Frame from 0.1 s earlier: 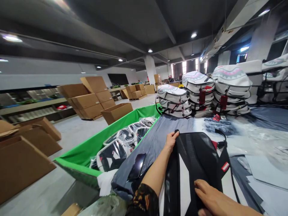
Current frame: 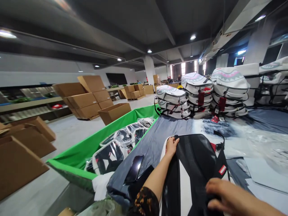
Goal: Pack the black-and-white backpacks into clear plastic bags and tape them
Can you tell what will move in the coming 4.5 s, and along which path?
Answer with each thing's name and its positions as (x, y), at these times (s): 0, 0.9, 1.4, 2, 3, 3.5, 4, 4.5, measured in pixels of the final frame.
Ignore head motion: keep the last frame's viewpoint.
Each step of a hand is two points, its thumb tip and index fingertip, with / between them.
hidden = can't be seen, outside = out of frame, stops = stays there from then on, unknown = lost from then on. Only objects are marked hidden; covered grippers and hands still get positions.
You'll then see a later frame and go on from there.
black-and-white backpack: (198, 179) (201, 177) (199, 193) (197, 183) (198, 188) (189, 174) (190, 167) (186, 160)
left hand: (181, 137)/(178, 141) (213, 149)/(215, 150) (202, 150)/(204, 156) (184, 153)/(178, 148) (185, 146)/(182, 144) (194, 152)/(185, 144) (194, 152)/(187, 143) (187, 151)/(186, 141)
right hand: (208, 198)/(209, 193) (216, 150)/(220, 150) (204, 132)/(204, 128) (190, 142)/(190, 135) (193, 148)/(194, 145) (193, 138)/(190, 135) (187, 134)/(185, 134) (166, 139)/(165, 136)

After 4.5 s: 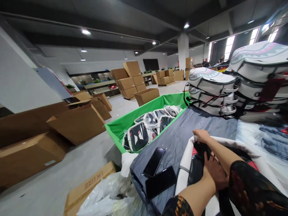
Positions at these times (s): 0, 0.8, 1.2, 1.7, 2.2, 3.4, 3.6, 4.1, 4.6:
black-and-white backpack: (223, 183) (233, 213) (234, 215) outside outside outside outside outside outside
clear plastic bag: hidden hidden hidden hidden hidden hidden outside (235, 179) (239, 200)
left hand: (229, 172)/(227, 156) outside outside outside/(239, 215) outside/(242, 183) outside/(239, 183) (255, 208)/(242, 183) (210, 194)/(207, 180) (180, 179)/(184, 171)
right hand: (195, 139)/(194, 135) (224, 185)/(221, 178) outside outside (246, 198)/(235, 186) unknown

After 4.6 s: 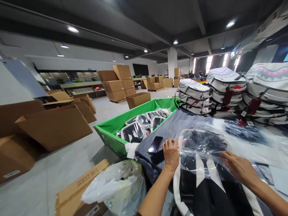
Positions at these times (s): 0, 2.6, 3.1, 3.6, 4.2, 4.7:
black-and-white backpack: (207, 177) hidden hidden (201, 145) stops
clear plastic bag: (205, 147) hidden hidden (205, 160) (203, 160) (203, 164)
thin white paper sheet: hidden hidden hidden hidden (241, 209) outside

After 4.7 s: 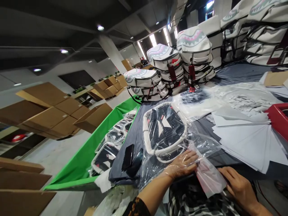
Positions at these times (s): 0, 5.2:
thin white paper sheet: (208, 174) (190, 130)
left hand: (195, 164)/(196, 163) (133, 184)/(142, 181)
right hand: (224, 173)/(215, 168) (215, 133)/(216, 137)

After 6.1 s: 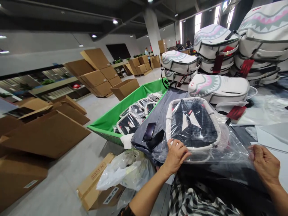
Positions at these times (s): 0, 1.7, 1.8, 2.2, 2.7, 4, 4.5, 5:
strip of clear tape: hidden outside outside (237, 158) (208, 129) hidden hidden hidden
left hand: (191, 153)/(188, 152) (194, 147)/(184, 151) (193, 146)/(184, 151) (190, 144)/(186, 151) (190, 144)/(188, 150) (176, 144)/(174, 146) (178, 145)/(175, 146) (175, 142)/(174, 146)
right hand: (253, 147)/(249, 149) outside unknown

